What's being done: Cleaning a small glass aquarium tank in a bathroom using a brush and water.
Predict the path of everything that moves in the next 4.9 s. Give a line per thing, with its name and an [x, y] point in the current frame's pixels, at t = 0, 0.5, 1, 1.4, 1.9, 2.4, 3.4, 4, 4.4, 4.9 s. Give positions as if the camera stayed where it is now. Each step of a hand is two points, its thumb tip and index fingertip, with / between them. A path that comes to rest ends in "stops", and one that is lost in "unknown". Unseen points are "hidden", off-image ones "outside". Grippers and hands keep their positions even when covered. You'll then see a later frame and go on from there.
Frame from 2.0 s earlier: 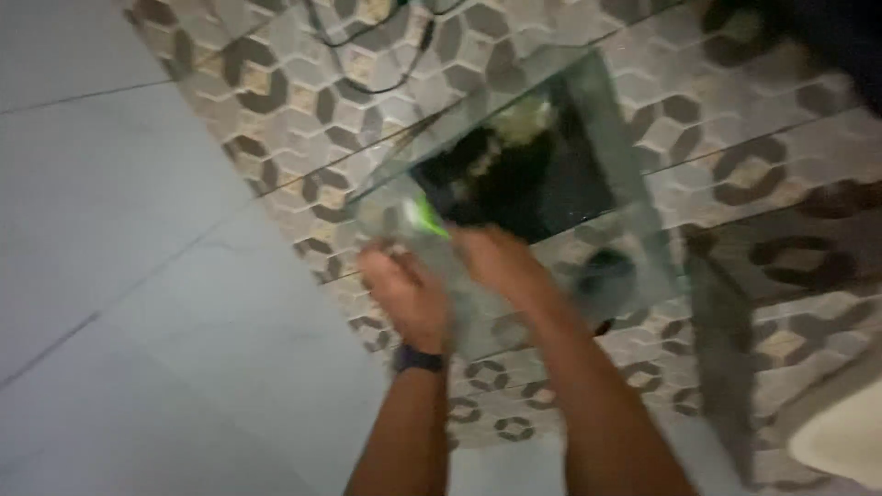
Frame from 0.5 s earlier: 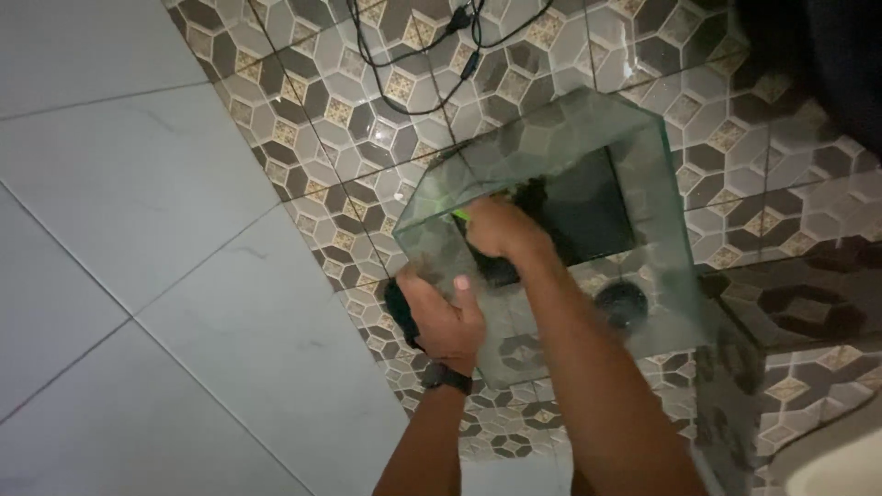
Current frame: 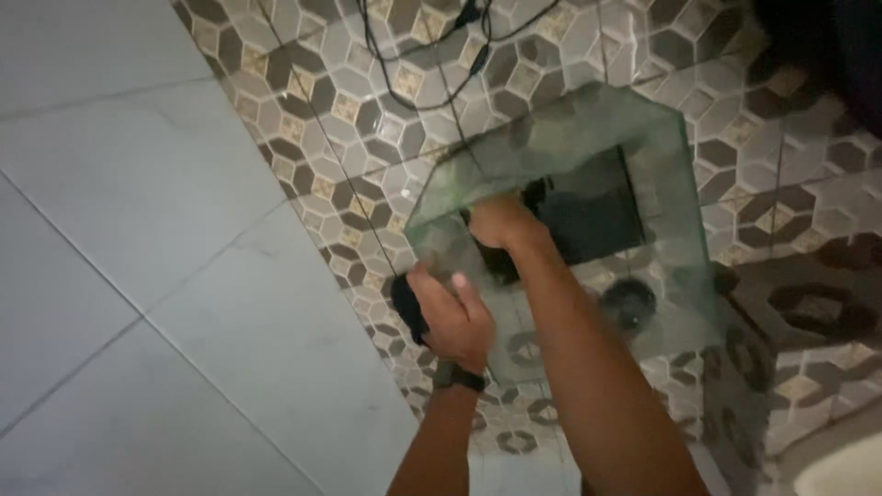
green scrub brush: [475, 221] [477, 223] [490, 266] [497, 286] [505, 310] [504, 301] [512, 327] [506, 381] [507, 293] [504, 312]
left hand: [464, 275]/[432, 260] [456, 276]/[437, 257] [446, 281]/[437, 265] [451, 276]/[435, 259] [451, 271]/[434, 257] stops
right hand: [486, 236]/[494, 238] [502, 248]/[494, 238] [516, 305]/[506, 293] [526, 323]/[526, 326] [531, 348]/[518, 334] [528, 362]/[540, 364] [539, 349]/[540, 350] [541, 422]/[527, 392] [524, 324]/[530, 329] [527, 342]/[528, 338]

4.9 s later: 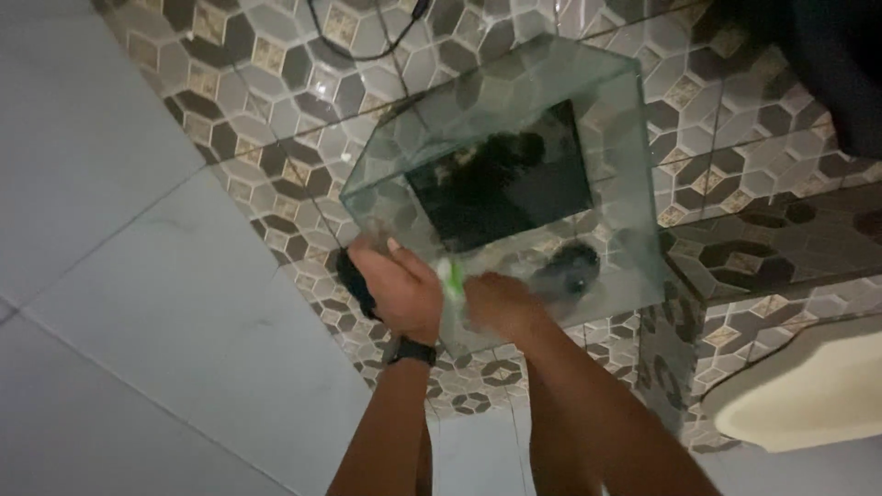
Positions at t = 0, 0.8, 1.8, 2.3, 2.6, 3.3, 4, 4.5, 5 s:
glass aquarium tank: [507, 190] [517, 190] [513, 196] [511, 194] [509, 200] [524, 188] stops
green scrub brush: [453, 281] [451, 272] [432, 272] [439, 310] [416, 253] [449, 265] [518, 298] [528, 261] [488, 267]
left hand: [391, 240]/[372, 235] [382, 247]/[389, 230] [377, 254]/[385, 221] [380, 259]/[411, 235] [408, 274]/[397, 239] [415, 314]/[435, 281] [421, 315]/[443, 290] [421, 315]/[441, 293] [439, 307]/[445, 293]
right hand: [477, 310]/[478, 305] [476, 305]/[478, 299] [475, 312]/[453, 275] [489, 341]/[462, 303] [456, 291]/[440, 257] [477, 279]/[488, 274] [532, 285]/[533, 276] [581, 266]/[571, 262] [558, 270]/[570, 258]

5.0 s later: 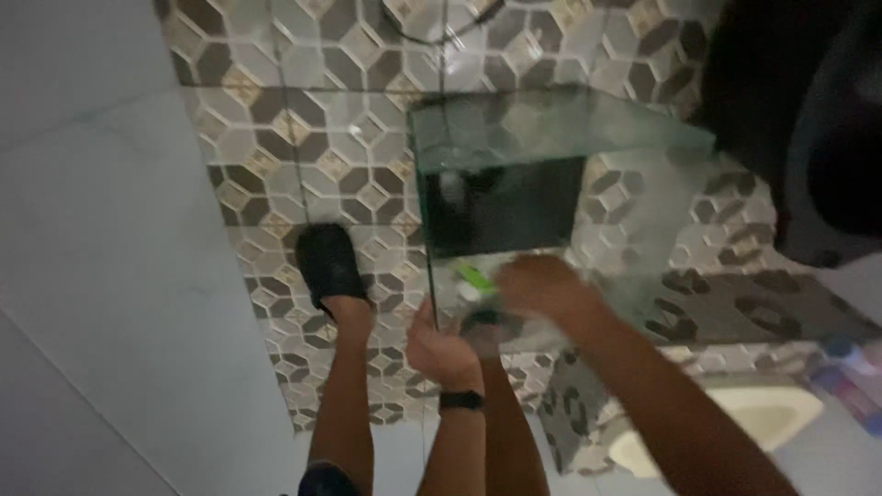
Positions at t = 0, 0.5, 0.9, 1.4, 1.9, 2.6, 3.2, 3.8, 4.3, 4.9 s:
glass aquarium tank: [544, 214] [543, 215] [537, 211] [536, 224] [520, 221] [496, 247] [515, 241] [508, 237] [515, 238] [516, 239]
green scrub brush: [475, 280] [477, 294] [469, 308] [613, 288] [586, 294] [462, 335] [394, 255] [383, 199] [393, 228] [396, 238]
left hand: [429, 310]/[432, 296] [452, 315]/[436, 303] [432, 309]/[440, 301] [481, 342]/[470, 323] [453, 342]/[453, 324] [377, 267]/[368, 245] [350, 253]/[367, 206] [339, 252]/[351, 214] [341, 252]/[350, 204] [343, 256]/[361, 213]
right hand: [546, 296]/[554, 287] [517, 305]/[531, 294] [506, 333]/[509, 326] [638, 329]/[650, 311] [604, 338]/[615, 340] [451, 378]/[445, 396] [443, 305]/[429, 278] [419, 242]/[420, 231] [420, 258]/[420, 244] [440, 290]/[420, 248]

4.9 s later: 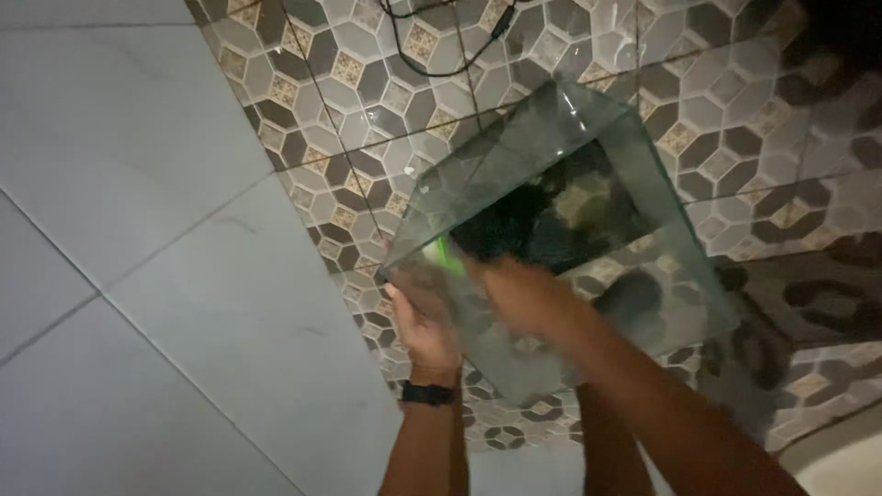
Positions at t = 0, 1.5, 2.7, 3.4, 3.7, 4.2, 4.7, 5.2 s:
glass aquarium tank: [558, 237] [545, 237] [542, 236] [544, 234] [542, 232] [538, 234] [546, 234] [545, 236]
green scrub brush: [445, 256] [483, 346] [473, 350] [444, 239] [480, 327] [481, 321] [497, 307] [506, 337]
right hand: [495, 301]/[471, 262] [542, 387]/[505, 341] [530, 395]/[496, 352] [471, 265]/[451, 244] [514, 354]/[506, 348] [535, 369]/[502, 328] [533, 340]/[514, 327] [522, 354]/[530, 352]

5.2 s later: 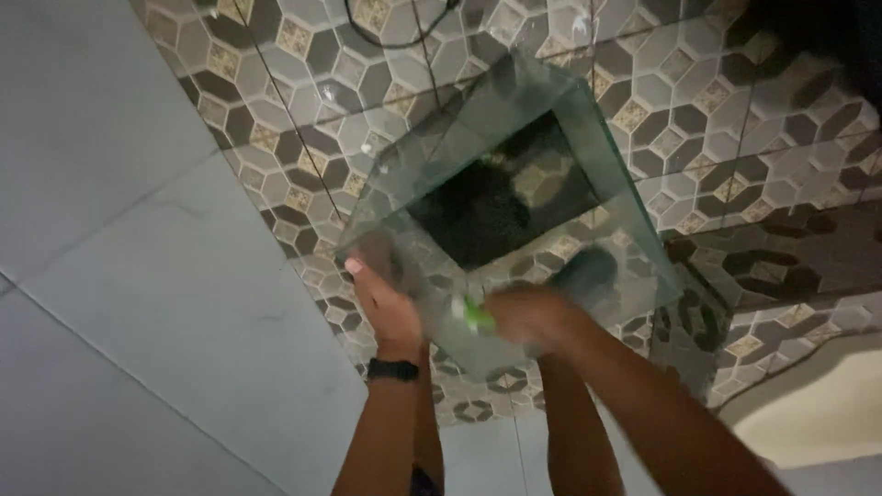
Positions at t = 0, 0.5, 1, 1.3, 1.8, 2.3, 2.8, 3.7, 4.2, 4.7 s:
green scrub brush: [475, 317] [479, 360] [469, 284] [452, 252] [460, 260] [469, 275] [456, 254] [430, 257] [429, 268] [425, 297]
right hand: [491, 332]/[499, 330] [530, 390]/[506, 368] [500, 306]/[496, 298] [479, 271]/[477, 267] [484, 276]/[482, 266] [501, 284]/[494, 276] [487, 266]/[478, 261] [480, 298]/[465, 279] [480, 308]/[451, 278] [484, 347]/[442, 296]

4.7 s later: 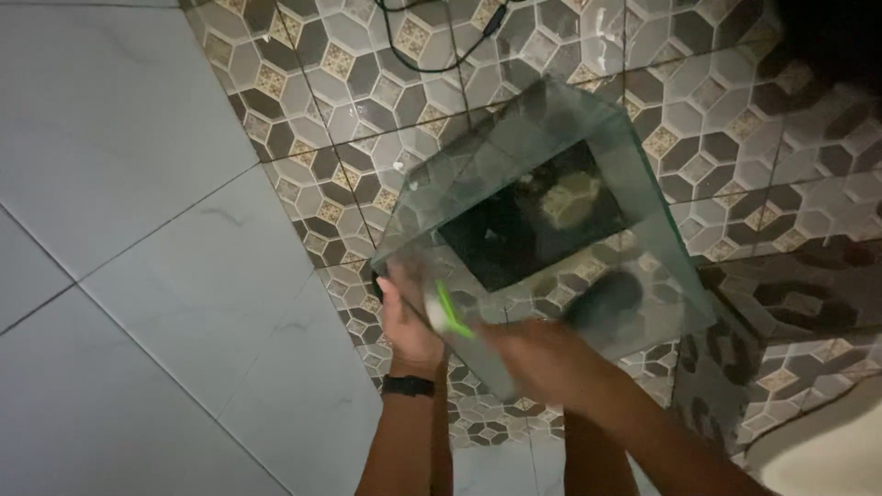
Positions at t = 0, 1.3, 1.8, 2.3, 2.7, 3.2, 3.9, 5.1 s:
glass aquarium tank: [540, 234] [535, 234] [537, 232] [532, 234] [533, 230] [528, 230] [517, 238] [529, 229]
green scrub brush: [451, 317] [464, 260] [487, 297] [491, 333] [497, 369] [481, 297] [482, 308] [443, 233]
left hand: [380, 281]/[409, 245] [385, 271]/[399, 247] [387, 270]/[400, 248] [385, 273]/[390, 253] [389, 268]/[395, 253] [387, 270]/[399, 255] [386, 273]/[391, 255] [381, 271]/[392, 247]
right hand: [508, 370]/[468, 317] [494, 290]/[492, 288] [508, 308]/[513, 305] [513, 361]/[519, 359] [537, 417]/[518, 389] [515, 378]/[501, 361] [516, 347]/[500, 323] [463, 253]/[463, 242]

